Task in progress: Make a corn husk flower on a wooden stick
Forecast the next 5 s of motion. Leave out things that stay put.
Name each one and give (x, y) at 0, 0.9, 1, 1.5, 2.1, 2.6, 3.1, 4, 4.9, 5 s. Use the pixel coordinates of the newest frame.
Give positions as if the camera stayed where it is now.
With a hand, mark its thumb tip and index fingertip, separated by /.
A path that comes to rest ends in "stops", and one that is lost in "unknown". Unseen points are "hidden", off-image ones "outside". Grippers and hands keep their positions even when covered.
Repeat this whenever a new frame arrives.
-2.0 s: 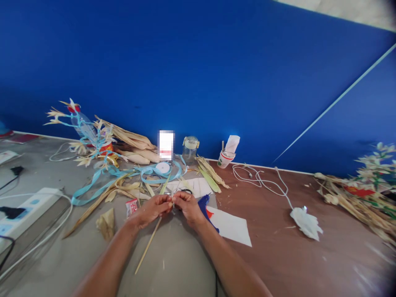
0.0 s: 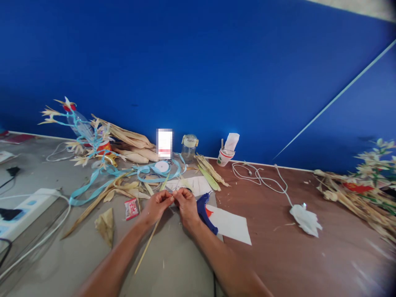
black-handled scissors: (179, 191) (179, 191) (179, 191) (179, 191) (179, 191) (179, 191) (179, 191) (174, 195) (173, 199) (173, 198)
thin corn husk strip: (173, 196) (173, 195) (173, 195) (174, 194) (173, 193) (174, 194) (174, 194) (160, 187) (159, 184) (160, 183)
left hand: (177, 197)/(171, 203) (175, 196)/(172, 206) (172, 193)/(170, 206) (174, 199)/(174, 200) (171, 194)/(171, 199) (172, 197)/(173, 200) (174, 196)/(174, 198) (160, 186)/(158, 188) stops
right hand: (174, 192)/(177, 197) (174, 191)/(178, 199) (175, 190)/(179, 197) (175, 191)/(178, 197) (176, 189)/(181, 196) (175, 191)/(179, 198) (175, 190)/(179, 197) (178, 206)/(178, 199) stops

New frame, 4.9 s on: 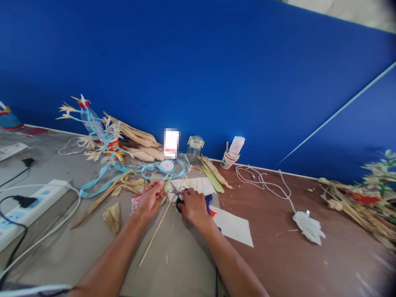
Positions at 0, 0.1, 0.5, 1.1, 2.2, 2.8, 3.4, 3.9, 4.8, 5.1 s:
black-handled scissors: (179, 196) (179, 196) (182, 195) (171, 199) (177, 198) (174, 201) (174, 200) (175, 198) (174, 202) (174, 202)
wooden stick: (155, 233) (155, 233) (155, 233) (149, 233) (150, 243) stops
thin corn husk strip: (166, 181) (167, 181) (166, 180) (162, 178) (165, 180) (166, 183) (167, 183) (167, 183) (172, 187) (177, 191)
left hand: (164, 182)/(162, 185) (165, 182)/(162, 185) (165, 183)/(162, 186) (162, 181)/(158, 187) (162, 181)/(162, 183) (165, 188)/(166, 186) (167, 188)/(167, 187) (166, 187)/(166, 185) (170, 189)/(172, 190) (175, 193)/(176, 195)
right hand: (181, 204)/(182, 193) (183, 203)/(182, 191) (189, 199)/(187, 193) (172, 201)/(173, 199) (173, 202)/(171, 196) (168, 207)/(166, 199) (168, 205)/(165, 198) (171, 201)/(168, 196) (181, 192)/(177, 181) (182, 195)/(173, 187)

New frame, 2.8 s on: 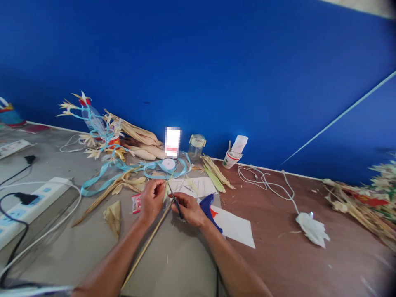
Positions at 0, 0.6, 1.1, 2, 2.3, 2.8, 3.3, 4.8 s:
thin corn husk strip: (167, 182) (167, 182) (168, 182) (173, 186) (178, 191) stops
left hand: (165, 187)/(166, 185) (168, 187)/(168, 186) (166, 186)/(167, 185) (171, 189)/(173, 189) (176, 192)/(177, 194) (178, 193)/(177, 194) (173, 187)/(173, 186) (175, 187)/(172, 191)
right hand: (169, 207)/(167, 199) (169, 204)/(166, 198) (172, 201)/(169, 195) (182, 191)/(179, 181) (183, 194)/(174, 187) (182, 193)/(178, 195) (186, 186)/(188, 190) (181, 192)/(182, 194)

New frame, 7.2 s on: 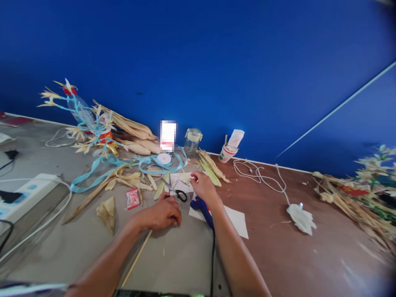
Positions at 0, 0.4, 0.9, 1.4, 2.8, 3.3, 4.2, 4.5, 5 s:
pale corn husk petal: (187, 177) (187, 177) (187, 177) (176, 171) (170, 178) (166, 176) (169, 180) stops
left hand: (177, 223)/(179, 228) (178, 220)/(179, 226) (177, 192)/(174, 199) (168, 180)/(170, 179) (169, 180)/(168, 183) (165, 178)/(164, 181) (168, 180)/(168, 184) stops
right hand: (191, 179)/(190, 175) (192, 177)/(190, 179) (193, 181)/(192, 180) (179, 176)/(178, 179) (171, 179)/(172, 181) (183, 173)/(184, 177) (170, 182)/(172, 185) stops

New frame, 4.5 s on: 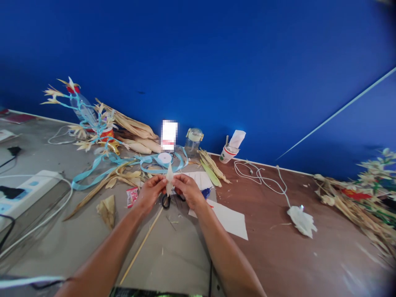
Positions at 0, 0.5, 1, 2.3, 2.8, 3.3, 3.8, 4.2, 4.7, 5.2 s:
black-handled scissors: (171, 196) (171, 196) (171, 196) (171, 196) (171, 196) (170, 194) (172, 189) (173, 189) (161, 196) (176, 182)
pale corn husk petal: (170, 178) (171, 178) (171, 179) (177, 174) (177, 174) (162, 168) (160, 167) (160, 165) (155, 163) (151, 165)
left hand: (169, 180)/(169, 182) (170, 180)/(169, 184) (171, 182)/(170, 184) (172, 182)/(168, 182) (173, 186)/(172, 177) (166, 179)/(163, 174) (164, 178)/(162, 175) (165, 178)/(161, 175) (163, 177)/(161, 175) (162, 175)/(159, 177)
right hand: (171, 181)/(172, 182) (172, 180)/(174, 184) (172, 182)/(173, 183) (175, 179)/(178, 178) (180, 178)/(181, 172) (168, 199)/(177, 191) (177, 193)/(178, 187) (173, 187)/(171, 187) (158, 195)/(158, 189) (171, 185)/(172, 175)

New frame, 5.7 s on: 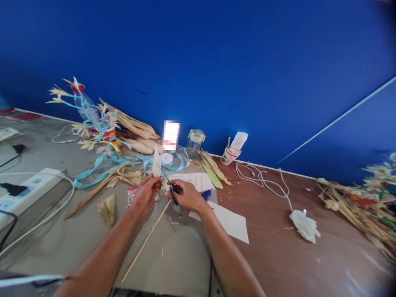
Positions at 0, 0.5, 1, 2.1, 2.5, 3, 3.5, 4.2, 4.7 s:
black-handled scissors: (171, 187) (170, 185) (169, 186) (171, 186) (170, 185) (169, 190) (168, 191) (171, 189) (185, 176)
pale corn husk petal: (157, 163) (160, 165) (161, 166) (162, 166) (164, 166) (158, 175) (158, 175) (156, 172) (158, 175)
left hand: (162, 177)/(158, 182) (163, 178)/(160, 183) (164, 179)/(161, 184) (163, 177)/(160, 182) (157, 172)/(158, 176) (153, 170)/(152, 173) (153, 170)/(151, 174) (157, 172)/(154, 172) (159, 173)/(157, 175)
right hand: (167, 193)/(166, 186) (166, 191)/(164, 186) (166, 191)/(163, 185) (169, 191)/(164, 189) (169, 192)/(166, 190) (167, 197)/(164, 196) (168, 197)/(166, 198) (169, 197)/(165, 193) (181, 184)/(185, 172)

